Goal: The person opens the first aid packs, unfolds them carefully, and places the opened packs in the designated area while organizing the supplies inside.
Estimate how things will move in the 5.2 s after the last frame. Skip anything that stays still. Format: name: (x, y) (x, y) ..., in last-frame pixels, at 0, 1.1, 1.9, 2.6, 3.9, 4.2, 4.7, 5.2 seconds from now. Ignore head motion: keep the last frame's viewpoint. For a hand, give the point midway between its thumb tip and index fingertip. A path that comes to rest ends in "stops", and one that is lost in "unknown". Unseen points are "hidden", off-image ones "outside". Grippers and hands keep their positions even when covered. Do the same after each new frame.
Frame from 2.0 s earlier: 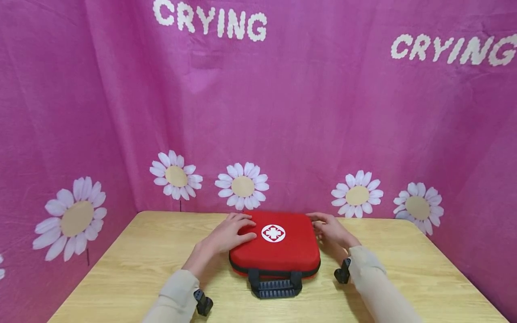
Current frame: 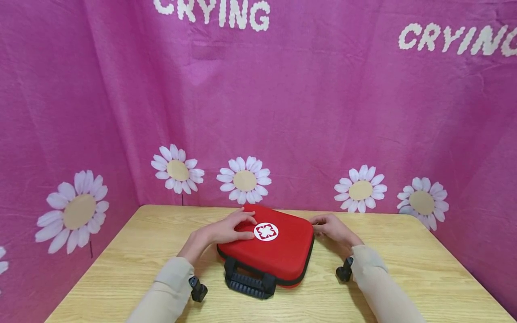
left hand: (258, 227) (260, 229) (260, 229) (281, 247) (281, 248) unknown
right hand: (309, 224) (316, 228) (316, 227) (315, 227) (319, 229) (321, 231) stops

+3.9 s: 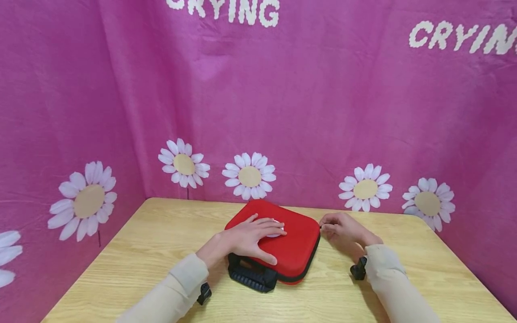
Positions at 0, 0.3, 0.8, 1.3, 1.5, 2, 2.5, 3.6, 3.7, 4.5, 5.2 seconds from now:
red first aid kit case: (273, 240) (273, 241) (275, 237) (275, 234) (275, 234) (276, 233) (276, 231) (277, 226) stops
right hand: (323, 226) (324, 229) (326, 232) (325, 233) (326, 232) (329, 238) (328, 237) (329, 232) (329, 232) (329, 243) (330, 243)

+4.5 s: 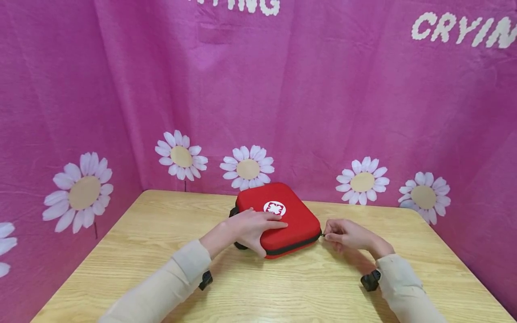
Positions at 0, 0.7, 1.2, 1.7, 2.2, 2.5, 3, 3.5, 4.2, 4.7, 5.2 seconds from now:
left hand: (279, 238) (277, 238) (278, 235) (284, 239) (288, 238) (267, 224) (266, 222) (272, 221) (264, 223) (258, 225) (267, 222)
right hand: (327, 237) (328, 236) (320, 242) (312, 249) (313, 246) (321, 239) (321, 240) (318, 244) (321, 235) (319, 238) (314, 242)

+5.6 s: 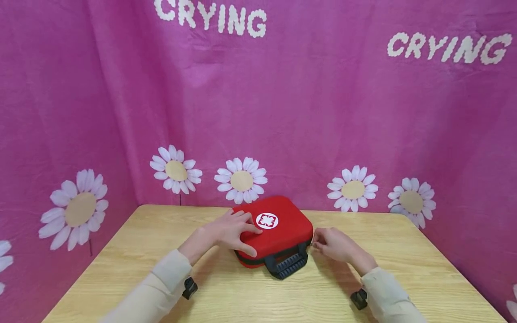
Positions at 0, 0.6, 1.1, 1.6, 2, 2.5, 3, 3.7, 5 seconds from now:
left hand: (262, 241) (261, 239) (266, 237) (261, 240) (261, 238) (268, 239) (278, 243) (273, 245) (282, 247)
right hand: (315, 242) (308, 247) (301, 250) (302, 248) (310, 241) (305, 254) (317, 250) (322, 248) (318, 249)

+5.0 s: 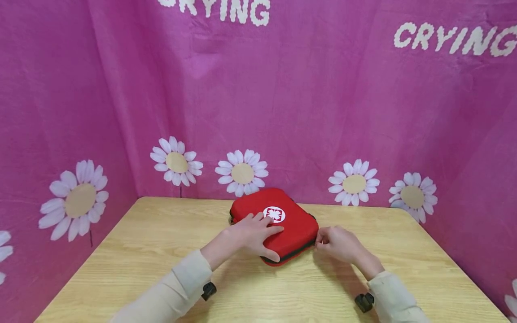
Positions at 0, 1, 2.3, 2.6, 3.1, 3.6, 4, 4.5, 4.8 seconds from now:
left hand: (283, 241) (289, 238) (279, 229) (282, 227) (285, 228) (278, 233) (264, 225) (267, 232) (266, 233)
right hand: (319, 243) (316, 248) (318, 248) (314, 250) (308, 249) (317, 242) (307, 228) (309, 219) (307, 216)

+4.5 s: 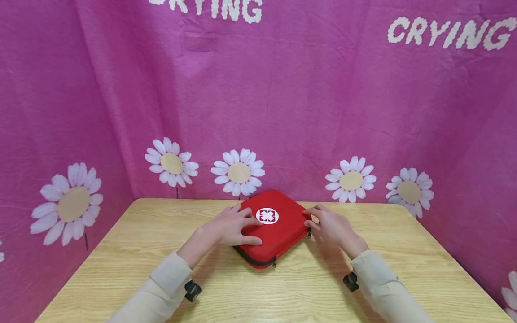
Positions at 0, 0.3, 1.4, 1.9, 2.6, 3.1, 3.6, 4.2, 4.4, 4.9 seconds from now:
left hand: (264, 231) (263, 233) (247, 222) (242, 220) (239, 220) (229, 229) (227, 235) (227, 236) (227, 235) (232, 232)
right hand: (306, 217) (304, 214) (294, 216) (291, 224) (287, 219) (258, 232) (253, 239) (253, 236) (254, 234) (265, 220)

